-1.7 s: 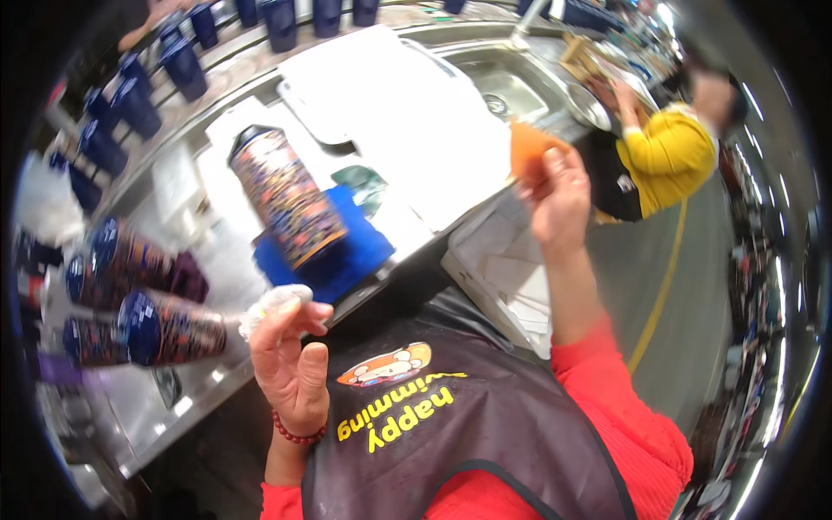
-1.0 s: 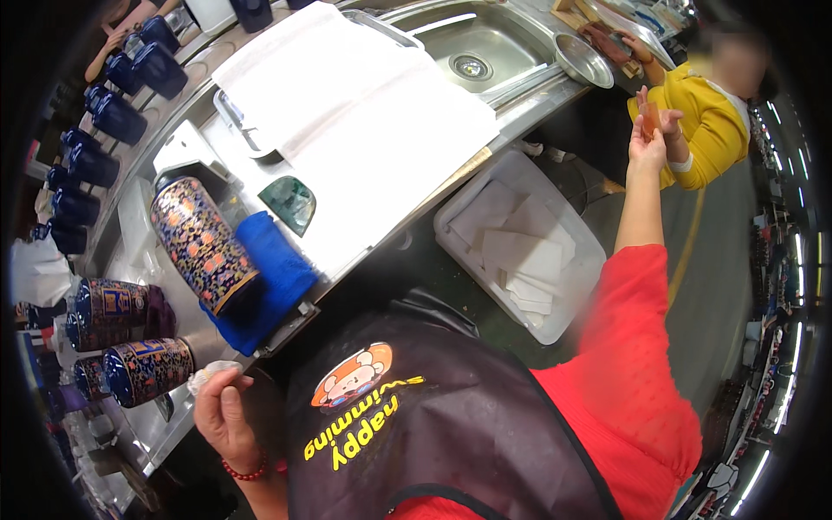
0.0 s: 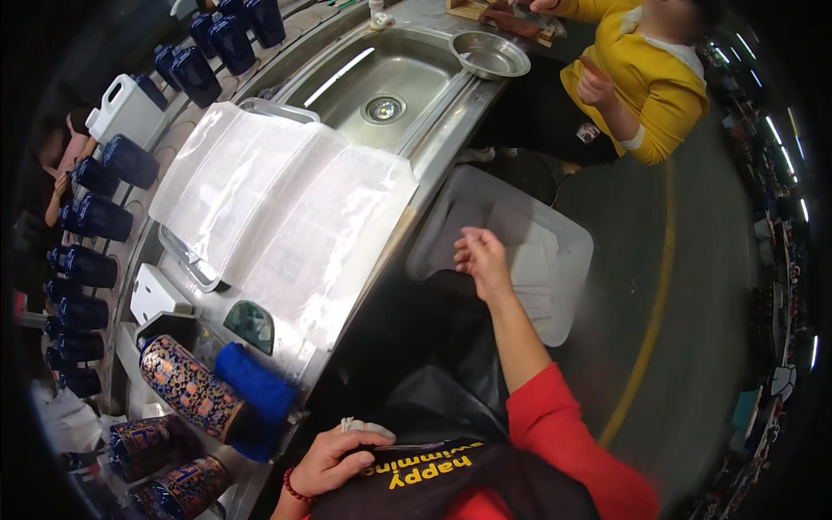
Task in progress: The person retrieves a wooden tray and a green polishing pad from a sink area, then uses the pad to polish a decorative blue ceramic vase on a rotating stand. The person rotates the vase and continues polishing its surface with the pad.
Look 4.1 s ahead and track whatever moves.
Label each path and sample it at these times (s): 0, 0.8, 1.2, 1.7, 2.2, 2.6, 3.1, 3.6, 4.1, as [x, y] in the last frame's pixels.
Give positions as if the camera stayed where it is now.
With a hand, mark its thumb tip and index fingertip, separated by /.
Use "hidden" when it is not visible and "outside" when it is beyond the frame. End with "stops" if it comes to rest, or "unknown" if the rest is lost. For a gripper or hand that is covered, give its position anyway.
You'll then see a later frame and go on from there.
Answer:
dark green scraper pad: hidden [360, 272] [166, 432] hidden hidden hidden hidden hidden hidden
wooden tray: hidden hidden hidden [352, 239] [355, 228] [416, 270] [425, 280] stops
clear plastic bag: hidden hidden hidden hidden hidden hidden hidden [243, 208] [284, 270]
left hand: [373, 457]/[386, 440] [337, 337]/[312, 305] [168, 434]/[152, 429] [352, 395]/[356, 381] [313, 311]/[314, 315] [304, 350]/[307, 353] [244, 255]/[235, 261] [235, 221]/[224, 225] [285, 284]/[279, 282]
right hand: [467, 231]/[461, 230] [388, 254]/[369, 237] [418, 299]/[398, 277] [393, 255]/[401, 248] [372, 244]/[381, 231] [482, 288]/[471, 270] [528, 328]/[521, 312] [516, 339]/[512, 323] [504, 325]/[508, 312]

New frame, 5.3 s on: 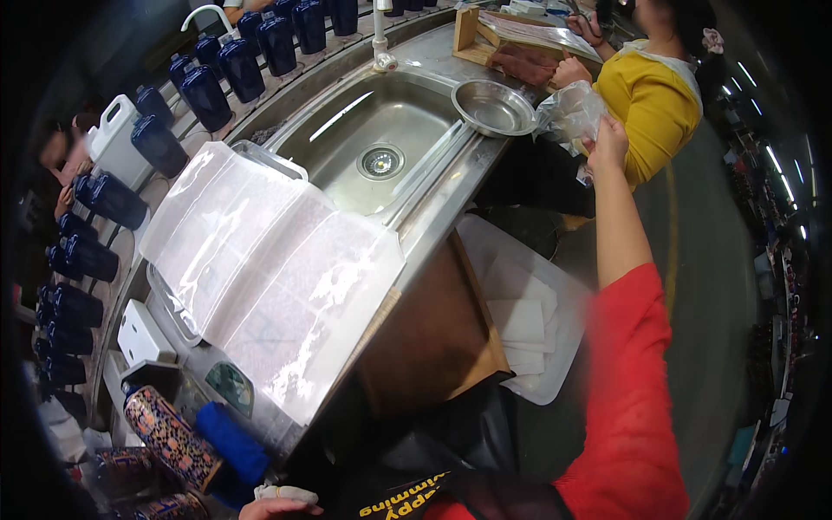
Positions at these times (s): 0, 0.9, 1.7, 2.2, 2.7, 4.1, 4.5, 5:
clear plastic bag: [571, 114] [574, 75] hidden hidden hidden hidden hidden hidden
left hand: outside/[305, 499] outside/[197, 479] unknown
right hand: [601, 111]/[599, 111] [596, 79]/[600, 77] [471, 16]/[467, 9] unknown

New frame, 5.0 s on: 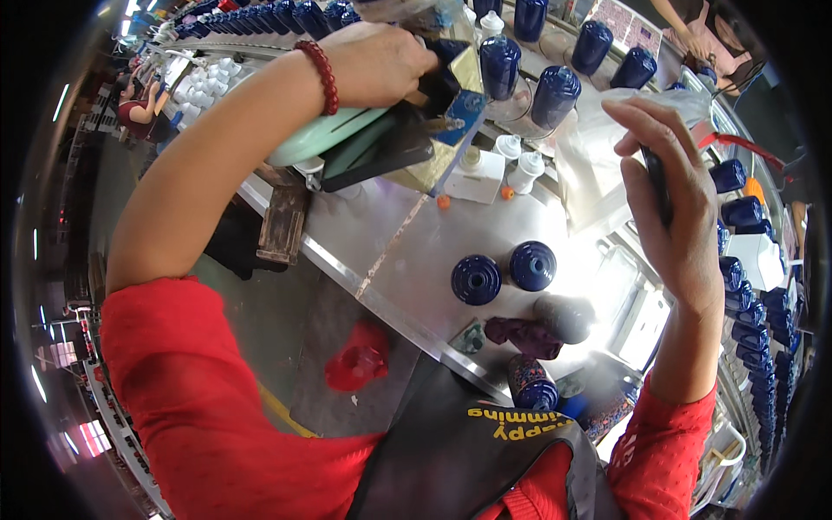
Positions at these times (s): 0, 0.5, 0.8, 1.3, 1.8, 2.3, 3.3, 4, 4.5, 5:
black-handled scissors: [657, 185] [663, 183] [666, 189] [655, 202] [606, 259] [682, 444] [650, 515] [679, 495] [677, 485] [714, 470]
black tape roll: hidden hidden hidden [395, 47] [460, 180] [698, 404] [674, 507] [684, 480] stops
left hand: [420, 90]/[405, 73] [422, 84]/[397, 81] [422, 79]/[404, 74] [414, 74]/[410, 62] [430, 135]/[457, 143] [721, 400]/[710, 416] [639, 475]/[628, 476] [631, 471]/[622, 470] [627, 477]/[618, 474] [628, 487]/[621, 482]
right hand: [633, 158]/[610, 111] [637, 157]/[614, 111] [647, 164]/[623, 120] [640, 183]/[622, 131] [605, 287]/[602, 218] [704, 443]/[701, 422] [671, 509]/[668, 507] [684, 491]/[682, 492] [692, 481]/[691, 482] [693, 481]/[695, 483]

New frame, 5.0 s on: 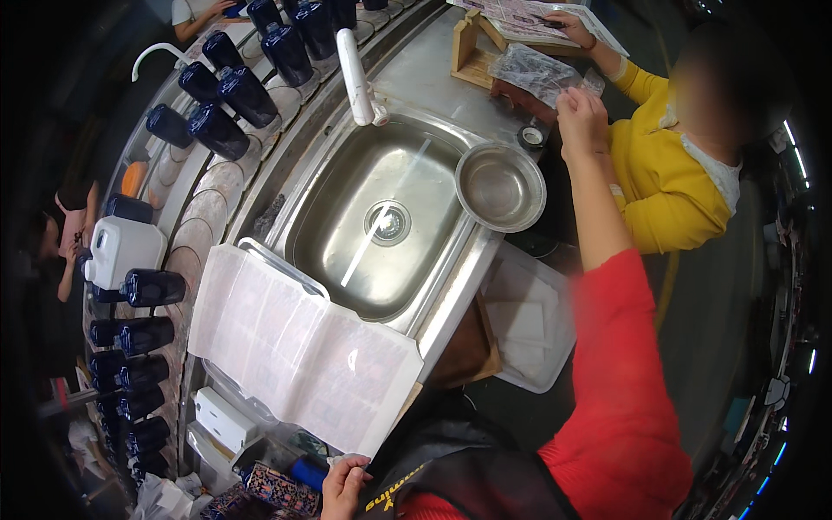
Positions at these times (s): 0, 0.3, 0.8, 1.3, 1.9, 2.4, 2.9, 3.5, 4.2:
wooden tray: [465, 348] [465, 348] [465, 348] [465, 348] [418, 314] [432, 337] [439, 366] [392, 424] hidden
left hand: [359, 470]/[365, 460] [318, 496]/[327, 481] outside outside [380, 504]/[382, 495] [374, 478]/[377, 470] [358, 412]/[335, 402] [358, 477]/[364, 480] [334, 431]/[321, 426]
right hand: [556, 98]/[565, 88] [525, 136]/[533, 118] [387, 406]/[360, 386] [470, 343]/[483, 327] [417, 334]/[425, 326] [458, 341]/[460, 322] [512, 363]/[498, 350] [456, 379]/[441, 363] [386, 291]/[378, 287]

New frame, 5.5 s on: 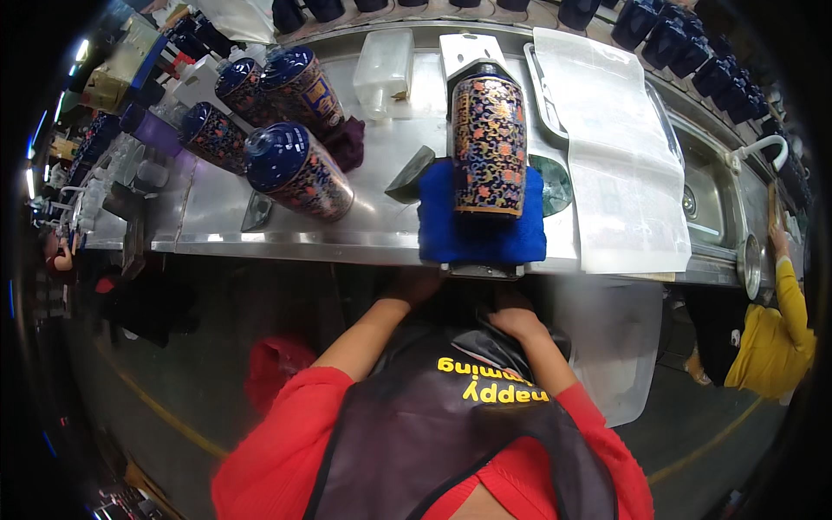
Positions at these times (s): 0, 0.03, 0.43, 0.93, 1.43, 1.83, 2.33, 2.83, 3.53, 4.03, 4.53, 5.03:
green polishing pad: [551, 186] [551, 186] [551, 186] [551, 186] [551, 186] [540, 179] [567, 196] [564, 223] [525, 228] [533, 225] [546, 197] [546, 200]
left hand: [445, 276]/[442, 263] [447, 276]/[444, 264] [427, 303]/[428, 288] [385, 306]/[393, 294] [444, 251]/[433, 185] [484, 235]/[457, 151] [468, 227]/[491, 205] [467, 228]/[493, 215] [460, 242]/[490, 233] [467, 247]/[499, 245] [489, 238]/[490, 171] [500, 262]/[515, 216]
right hand: [486, 301]/[492, 278] [480, 289]/[482, 270] [562, 283]/[567, 274] [571, 336]/[573, 333] [568, 222]/[572, 199] [545, 199]/[558, 168] [566, 189]/[572, 168] [564, 218]/[570, 188] [524, 222]/[529, 189] [534, 217]/[538, 187] [547, 193]/[555, 164] [549, 200]/[556, 172]

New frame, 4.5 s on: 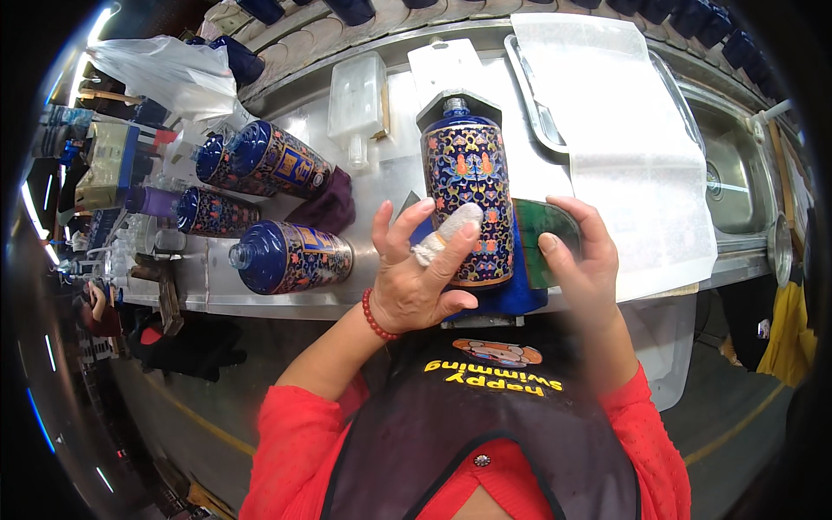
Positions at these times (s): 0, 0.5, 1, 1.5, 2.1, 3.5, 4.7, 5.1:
green polishing pad: [543, 240] [545, 243] hidden hidden hidden hidden hidden [527, 153]
left hand: [479, 305]/[476, 228] [493, 326]/[508, 271] [467, 233]/[459, 164] [477, 228]/[459, 164] [487, 225]/[458, 148] [493, 212]/[459, 133] [490, 216]/[458, 132] [483, 246]/[434, 145]
right hand: [544, 237]/[551, 200] [547, 244]/[553, 208] [549, 230]/[532, 179] [511, 235]/[487, 186] [515, 218]/[486, 163] [512, 194]/[479, 135] [509, 194]/[484, 135] [533, 175]/[527, 149]

